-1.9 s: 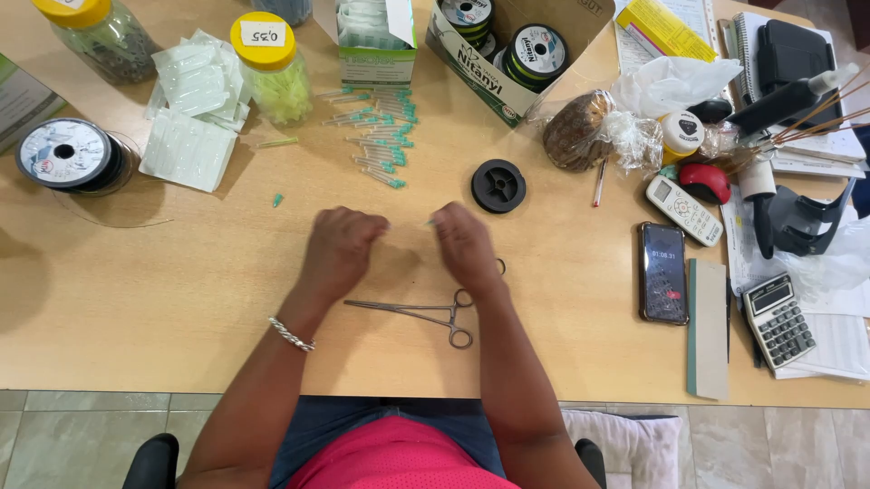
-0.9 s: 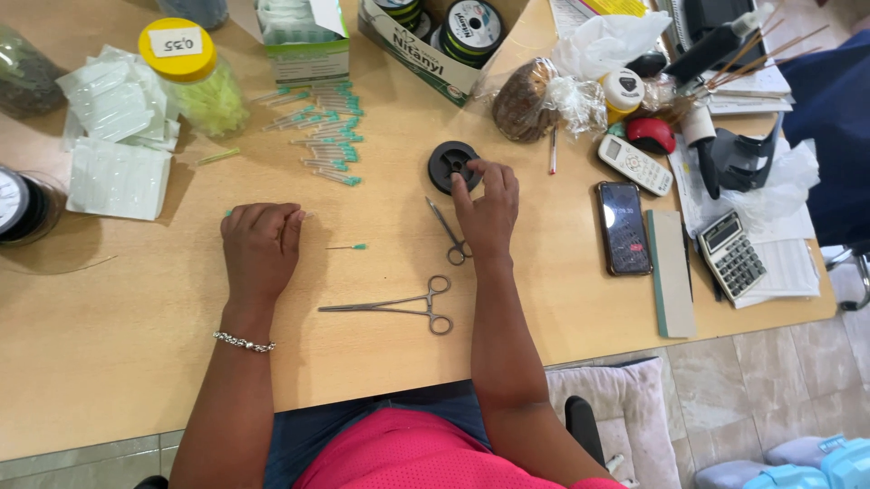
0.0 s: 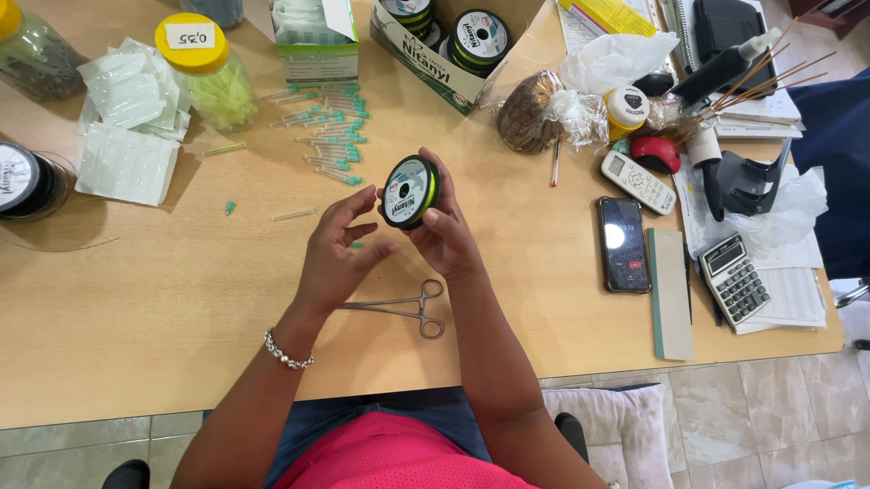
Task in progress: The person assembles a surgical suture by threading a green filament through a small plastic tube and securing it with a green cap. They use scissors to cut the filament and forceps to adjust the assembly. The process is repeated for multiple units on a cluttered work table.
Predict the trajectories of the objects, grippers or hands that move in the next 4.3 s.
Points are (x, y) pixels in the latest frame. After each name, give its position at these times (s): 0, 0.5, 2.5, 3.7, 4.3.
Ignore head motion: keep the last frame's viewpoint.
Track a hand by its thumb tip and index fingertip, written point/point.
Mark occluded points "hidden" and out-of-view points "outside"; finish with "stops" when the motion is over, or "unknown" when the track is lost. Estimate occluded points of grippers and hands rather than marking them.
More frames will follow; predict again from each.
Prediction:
small black spool of green filament: (409, 192) (393, 202) (455, 170) stops
left hand: (401, 243)/(371, 188) (377, 235)/(375, 224) (174, 189)/(123, 143) (424, 207)/(418, 205) (422, 202)/(417, 201)
right hand: (425, 216)/(429, 151) (402, 217)/(414, 174) (436, 181)/(451, 181) (459, 175)/(492, 176) (468, 268)/(473, 242)

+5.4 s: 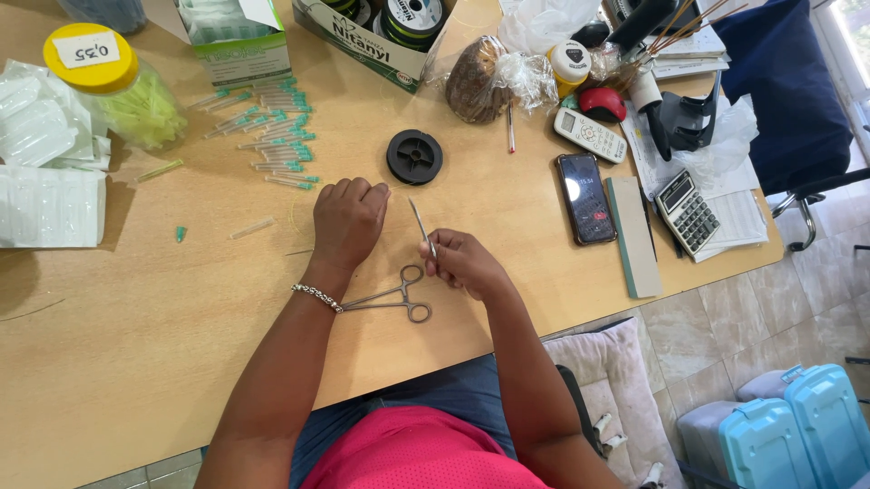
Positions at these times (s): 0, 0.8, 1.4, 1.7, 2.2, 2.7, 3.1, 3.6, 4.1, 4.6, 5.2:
bare needle with green hub: (300, 251) (300, 251) (300, 251) (300, 251) (300, 251) (300, 251) (277, 220) (247, 180) (242, 189) (247, 191) (255, 194)
thin green filament strand: (397, 193) (369, 198) (336, 205) (338, 234) (370, 273) hidden hidden hidden (289, 207) (299, 208) (297, 208)
left hand: (385, 192)/(381, 190) (331, 175)/(335, 167) (327, 201)/(339, 195) (329, 243)/(336, 236) (373, 280)/(377, 281) (325, 263)/(315, 240) (315, 251)/(311, 246) (256, 191)/(239, 168) (254, 192)/(240, 172) (258, 195)/(242, 176) (266, 198)/(253, 177)
right hand: (421, 243)/(425, 253) (434, 243)/(439, 236) (327, 216)/(351, 191) (336, 249)/(345, 226) (377, 279)/(374, 275) (483, 193)/(481, 195) (510, 162)/(510, 162) (304, 203)/(307, 199) (297, 208)/(298, 206) (311, 213)/(311, 217) (314, 215)/(310, 221)

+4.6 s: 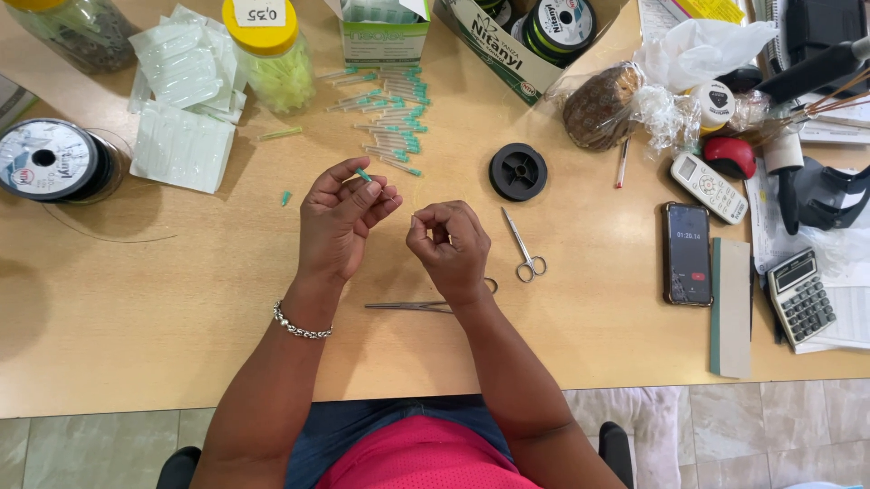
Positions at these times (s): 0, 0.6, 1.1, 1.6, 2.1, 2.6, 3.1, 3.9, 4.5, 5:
thin green filament strand: (412, 206) (411, 206) (411, 207) (410, 207) (409, 208) (410, 208) (409, 206) (406, 209) (396, 215) (397, 218)
left hand: (376, 184)/(365, 161) (382, 189)/(374, 165) (382, 189)/(373, 165) (383, 190)/(374, 166) (382, 189)/(373, 165) (382, 189)/(374, 165) (384, 193)/(371, 162) (368, 183)/(346, 151) stops

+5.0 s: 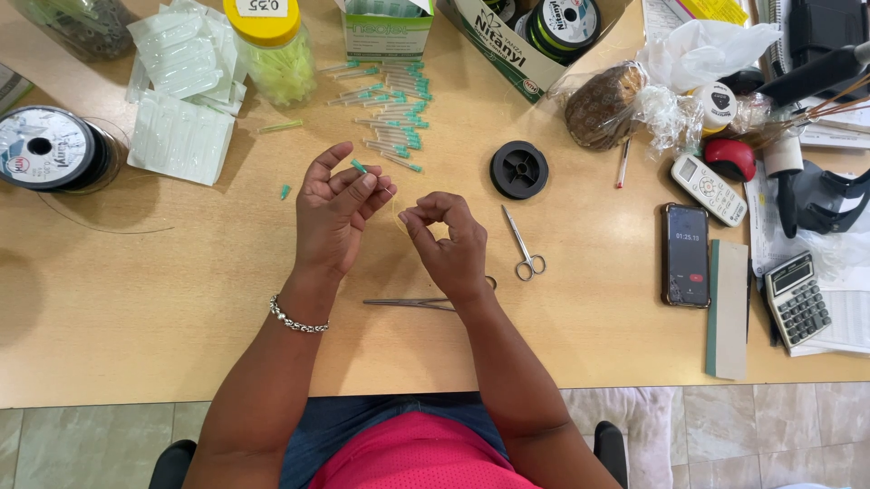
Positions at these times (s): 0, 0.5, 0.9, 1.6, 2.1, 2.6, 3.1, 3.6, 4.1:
bare needle with green hub: (363, 171) (421, 221) (423, 227) (422, 227) (418, 218) (422, 225) (420, 224) (418, 218) (420, 226)
thin green filament strand: (398, 213) (422, 207) (448, 190) (421, 205) (461, 184) (428, 206) (424, 207) stops
left hand: (373, 178)/(350, 149) (423, 232)/(408, 182) (427, 241)/(422, 204) (422, 232)/(422, 210) (418, 228)/(418, 205) (423, 234)/(425, 212) (421, 233)/(424, 211) (418, 230)/(412, 209) (420, 228)/(407, 206)
right hand: (406, 214)/(423, 205) (423, 206)/(417, 201) (464, 182)/(463, 184) (422, 204)/(425, 194) (513, 170)/(521, 167) (426, 202)/(431, 194) (461, 185)/(479, 168) (422, 212)/(444, 179) (420, 214)/(440, 187)

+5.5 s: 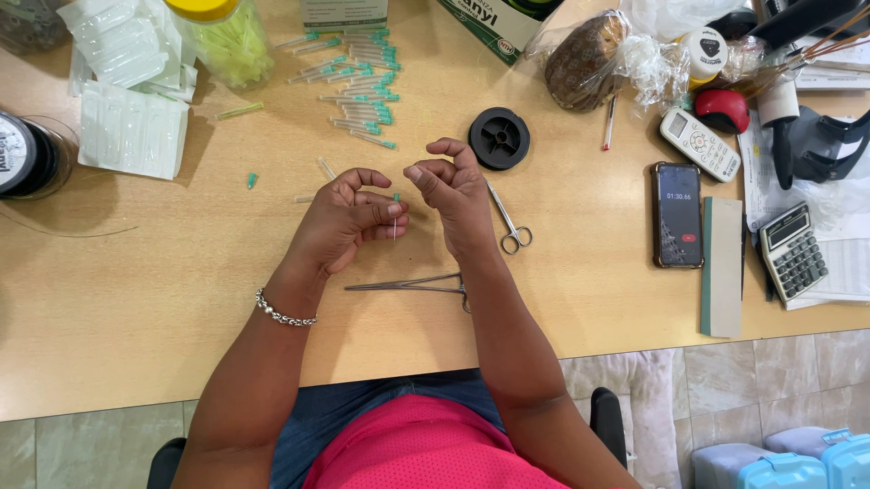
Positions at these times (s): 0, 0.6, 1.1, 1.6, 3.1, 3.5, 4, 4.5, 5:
long steel forceps: (419, 284) (419, 284) (419, 284) (432, 286) (365, 220) stops
bare needle with green hub: (396, 204) (376, 188) (357, 177) (352, 170) (334, 141) (343, 145) stops
thin green filament strand: (405, 178) (379, 174) hidden hidden hidden hidden hidden hidden hidden
left hand: (398, 208)/(387, 185) (379, 192)/(373, 173) (358, 176)/(349, 170) (347, 171)/(337, 165) (323, 148)/(313, 145) (327, 152)/(330, 145) (330, 154)/(334, 151) stops
right hand: (412, 170)/(434, 149) (417, 179)/(437, 139) (470, 308)/(458, 273) (477, 327)/(476, 287) (353, 280)/(376, 271) (356, 283)/(380, 268) stops

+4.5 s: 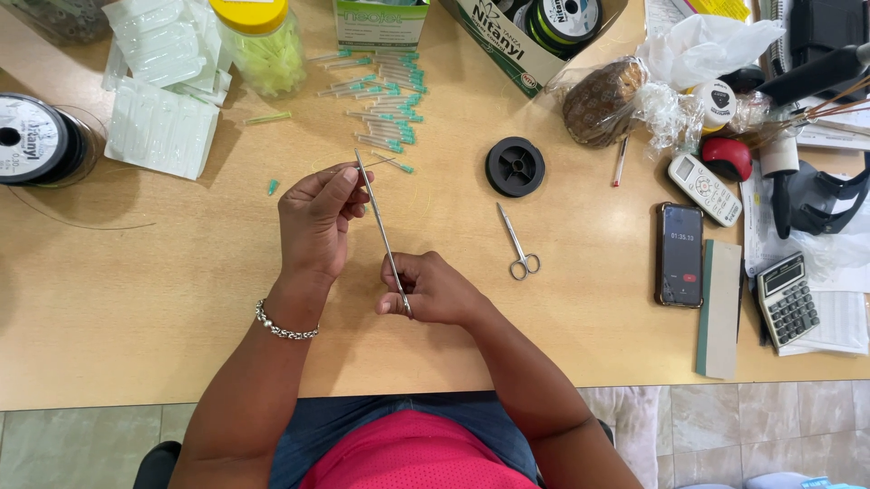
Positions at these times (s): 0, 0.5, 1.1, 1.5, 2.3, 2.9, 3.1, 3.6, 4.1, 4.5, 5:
long steel forceps: (386, 242) (386, 240) (381, 243) (381, 234) (404, 251) (417, 311) stops
bare needle with green hub: (368, 166) (367, 164) (356, 172) (363, 169) (341, 156) (367, 172) (384, 180) (397, 200) (218, 169) (45, 140) hidden
thin green filament strand: hidden hidden hidden hidden hidden hidden hidden (405, 202) (527, 167) (675, 217) hidden
left hand: (355, 173)/(359, 170) (353, 172)/(358, 170) (347, 178)/(354, 177) (353, 176)/(352, 175) (332, 163)/(341, 157) (356, 176)/(367, 169) (370, 186)/(383, 180) (392, 200)/(397, 206) (271, 149)/(279, 150) (32, 154)/(51, 139) (181, 149)/(179, 132)
right hand: (374, 306)/(394, 292) (374, 300)/(395, 289) (392, 318)/(393, 316) (367, 294)/(396, 277) (395, 338)/(422, 290) (458, 345)/(457, 307) (443, 320)/(441, 297) (398, 206)/(402, 195) (593, 170)/(582, 182) (695, 216)/(679, 218) (576, 185)/(571, 177)

